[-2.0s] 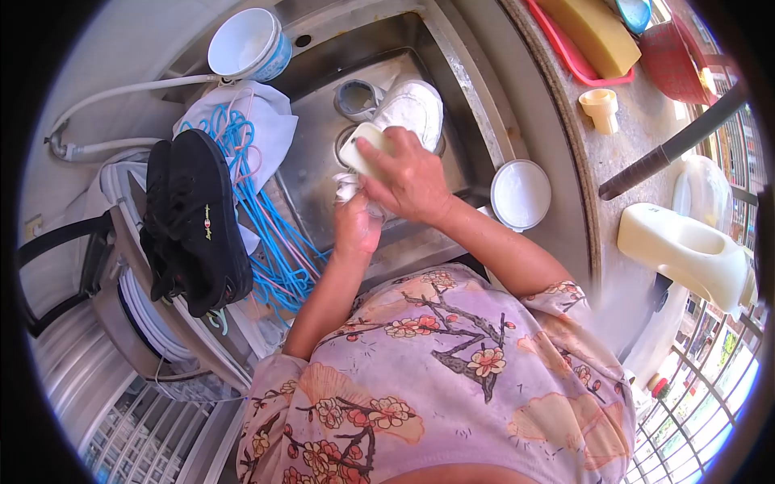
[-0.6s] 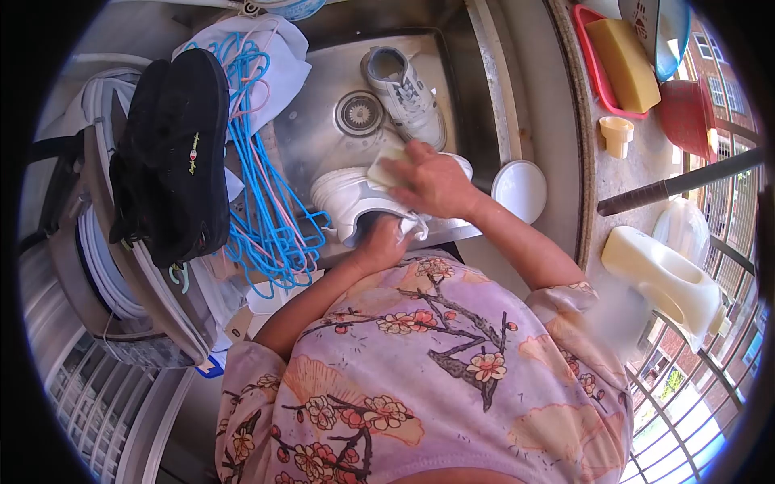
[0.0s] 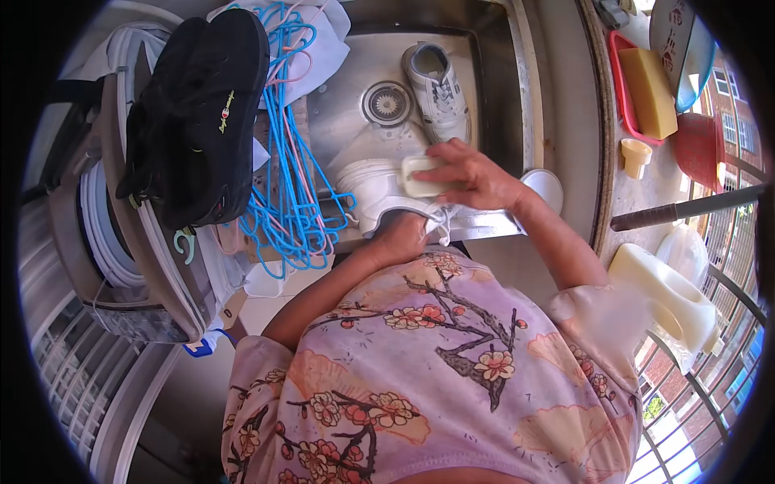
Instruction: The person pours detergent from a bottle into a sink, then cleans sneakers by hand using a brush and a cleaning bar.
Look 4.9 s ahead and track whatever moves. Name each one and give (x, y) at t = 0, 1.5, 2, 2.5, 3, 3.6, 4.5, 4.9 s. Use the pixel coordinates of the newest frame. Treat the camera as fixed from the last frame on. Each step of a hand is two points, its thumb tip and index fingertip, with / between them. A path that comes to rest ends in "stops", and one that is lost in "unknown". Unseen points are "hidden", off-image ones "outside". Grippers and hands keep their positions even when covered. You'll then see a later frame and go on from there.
white sneaker with grey trim: (387, 194) (404, 189) (409, 185) (398, 184) (421, 165) (419, 142) (457, 104) (457, 121)
cream scrubbing brush: (424, 177) (450, 152) (476, 140) (437, 157) (465, 144) (469, 153) (474, 155) (479, 127)
left hand: (431, 239)/(434, 224) (439, 228)/(425, 216) (434, 231)/(425, 223) (433, 222)/(427, 215) (437, 202)/(443, 189) (411, 100)/(410, 102) (467, 53)/(461, 67) (478, 77)/(468, 90)
right hand: (445, 201)/(418, 177) (452, 175)/(449, 150) (468, 154)/(472, 138) (435, 178)/(441, 154) (459, 138)/(455, 125) (467, 152)/(473, 135) (460, 149)/(484, 121) (467, 131)/(492, 113)

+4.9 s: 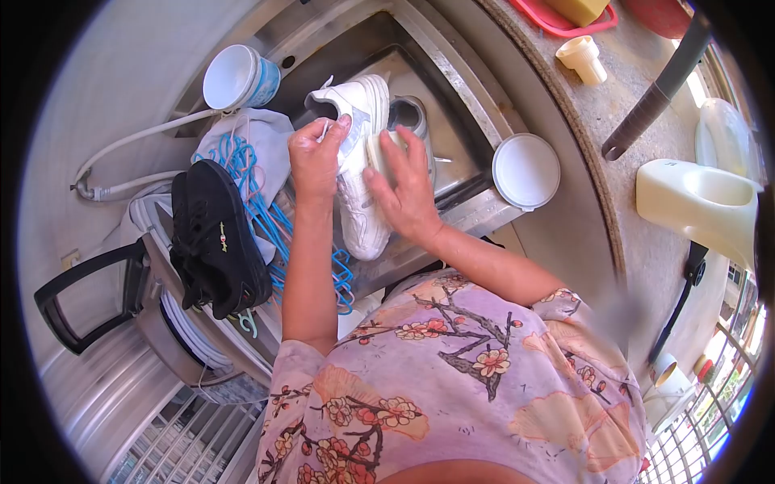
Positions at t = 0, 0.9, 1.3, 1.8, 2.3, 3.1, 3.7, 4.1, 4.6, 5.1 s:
white sneaker with grey trim: (356, 163) (373, 180) (374, 174) (372, 173) (370, 187) (367, 163) (358, 148) (339, 111) (336, 84) (337, 83)
cream scrubbing brush: (383, 152) (395, 63) (385, 73) (379, 80) (366, 130) (404, 77) (412, 127) (385, 124) (385, 96) (385, 77)
left hand: (347, 118)/(349, 133) (366, 134)/(368, 144) (337, 114)/(363, 123) (319, 103)/(362, 118) (310, 93)/(362, 111) (302, 95)/(346, 117) (346, 122)/(351, 119) (315, 102)/(330, 89) (332, 84)/(325, 67) (345, 91)/(347, 77)
right hand: (370, 165)/(390, 131) (379, 80)/(395, 58) (372, 89)/(387, 64) (369, 98)/(380, 71) (357, 155)/(368, 119) (397, 82)/(408, 58) (407, 107)/(394, 98) (372, 122)/(388, 89) (362, 120)/(378, 81) (361, 101)/(375, 62)

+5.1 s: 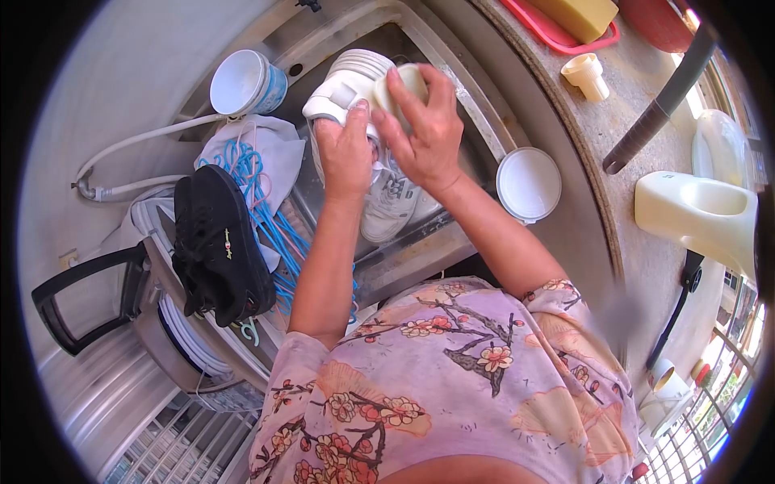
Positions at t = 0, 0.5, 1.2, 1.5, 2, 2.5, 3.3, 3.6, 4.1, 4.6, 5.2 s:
white sneaker with grey trim: (351, 94) (350, 104) (386, 150) (365, 136) (381, 156) (402, 159) (400, 182) (401, 170) (391, 155) (365, 143) (372, 134)
cream scrubbing brush: (400, 91) (389, 110) (368, 58) (377, 105) (381, 96) (397, 100) (385, 121) (367, 151) (344, 119) (376, 85) (352, 126)
left hand: (359, 103)/(361, 88) (366, 134)/(377, 114) (393, 159)/(400, 142) (384, 156)/(389, 149) (393, 172)/(396, 157) (400, 185)/(406, 163) (355, 169)/(400, 156) (324, 174)/(386, 150) (302, 174)/(367, 138) (284, 166)/(360, 120) (290, 165)/(357, 118)
right hand: (376, 114)/(391, 75) (369, 124)/(379, 88) (360, 80)/(365, 54) (367, 130)/(371, 102) (370, 116)/(378, 89) (386, 112)/(397, 93) (368, 134)/(380, 112) (357, 173)/(364, 142) (338, 143)/(344, 116) (365, 105)/(373, 71) (346, 140)/(350, 103)

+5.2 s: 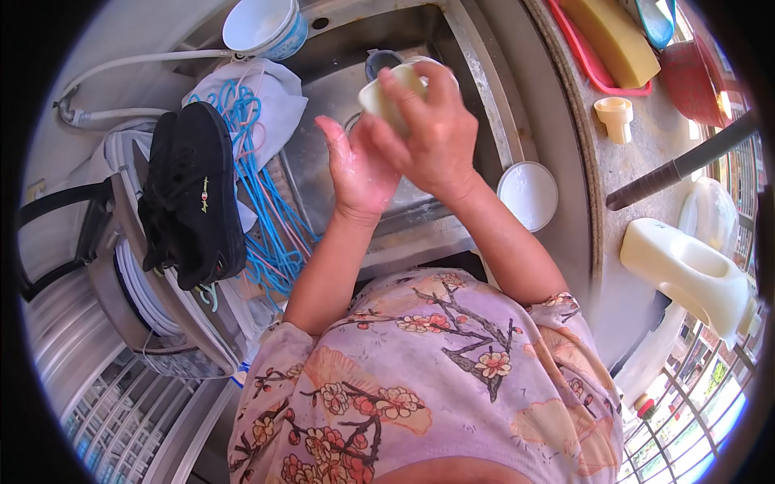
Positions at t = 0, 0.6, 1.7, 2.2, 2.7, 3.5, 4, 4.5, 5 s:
white sneaker with grey trim: (406, 109) (407, 114) (382, 116) (379, 104) (373, 101) (346, 97) (366, 138) (376, 141) (366, 147)
cream scrubbing brush: (391, 94) (412, 38) (426, 158) (424, 150) (415, 153) (348, 131) (362, 85) (398, 51) (386, 54)
left hand: (308, 119)/(390, 88) (315, 120)/(402, 91) (341, 142)/(355, 135) (317, 139)/(336, 138) (323, 105)/(356, 88) (303, 126)/(336, 100) (319, 141)/(358, 117) (320, 154)/(365, 130) (309, 156)/(354, 130)
right hand: (379, 107)/(397, 70) (394, 53)/(411, 25) (412, 147)/(394, 121) (411, 144)/(394, 112) (403, 149)/(385, 115) (340, 160)/(344, 129) (354, 110)/(357, 85) (384, 70)/(392, 49) (376, 72)/(382, 51)

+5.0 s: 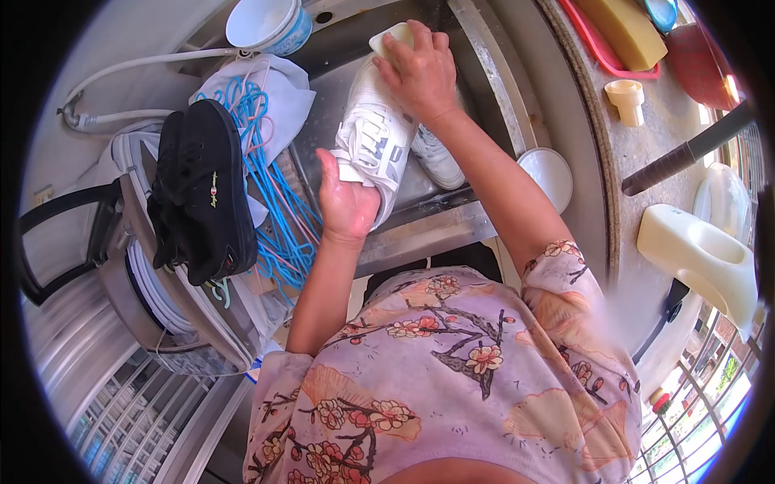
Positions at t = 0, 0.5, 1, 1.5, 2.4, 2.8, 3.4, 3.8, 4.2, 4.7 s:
white sneaker with grey trim: (375, 136) (377, 130) (389, 133) (378, 135) (355, 150) (359, 155) (378, 155) (380, 156) (393, 142) (397, 132)
cream scrubbing brush: (391, 42) (402, 28) (405, 29) (396, 67) (382, 98) (387, 104) (435, 87) (428, 88) (439, 66) (432, 57)
left hand: (317, 146)/(363, 119) (326, 144)/(353, 122) (357, 159)/(362, 134) (366, 146)/(378, 126) (386, 163)/(396, 156) (405, 174)/(401, 170) (412, 192)/(406, 191) (410, 188)/(404, 188) (378, 161)/(397, 151) (337, 136)/(383, 117)
right hand: (382, 61)/(387, 39) (391, 49)/(400, 27) (397, 47)/(408, 35) (382, 91)/(390, 67) (376, 118)/(383, 98) (379, 126)/(384, 109) (418, 96)/(426, 88) (424, 99)/(430, 87) (427, 71)/(439, 63) (414, 66)/(431, 55)

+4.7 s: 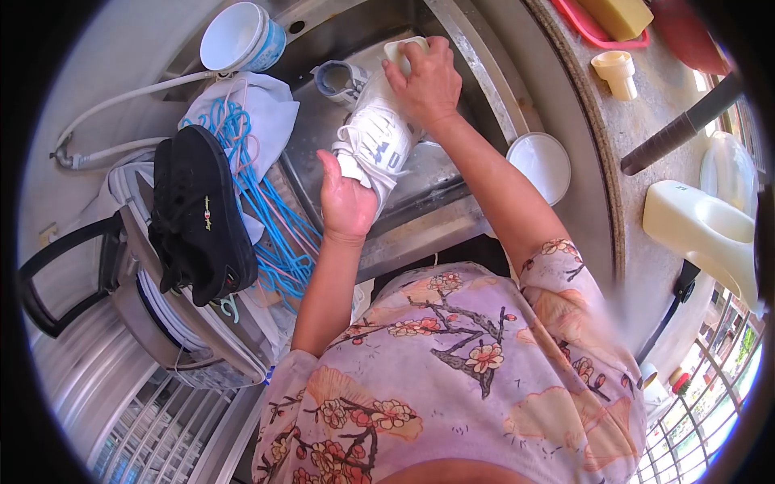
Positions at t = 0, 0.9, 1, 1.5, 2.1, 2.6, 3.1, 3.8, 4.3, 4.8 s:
white sneaker with grey trim: (377, 136) (371, 126) (377, 109) (381, 94) (373, 129) (377, 129) (367, 104) (357, 108) (344, 137) (355, 129)
cream scrubbing brush: (404, 53) (398, 58) (356, 104) (340, 133) (368, 49) (359, 65) (381, 101) (390, 68) (424, 111) (374, 57)
left hand: (316, 148)/(361, 122) (296, 145)/(353, 113) (295, 141)/(346, 112) (290, 143)/(345, 110) (303, 141)/(362, 108) (302, 138)/(367, 103) (298, 134)/(351, 105) (286, 141)/(333, 108) (290, 165)/(323, 136) (344, 161)/(342, 139)
right hand: (387, 66)/(404, 51) (383, 78)/(395, 59) (348, 128)/(355, 104) (335, 155)/(338, 122) (352, 68)/(365, 49) (348, 86)/(362, 66) (365, 127)/(377, 105) (373, 83)/(390, 63) (429, 76)/(395, 87) (360, 71)/(379, 52)

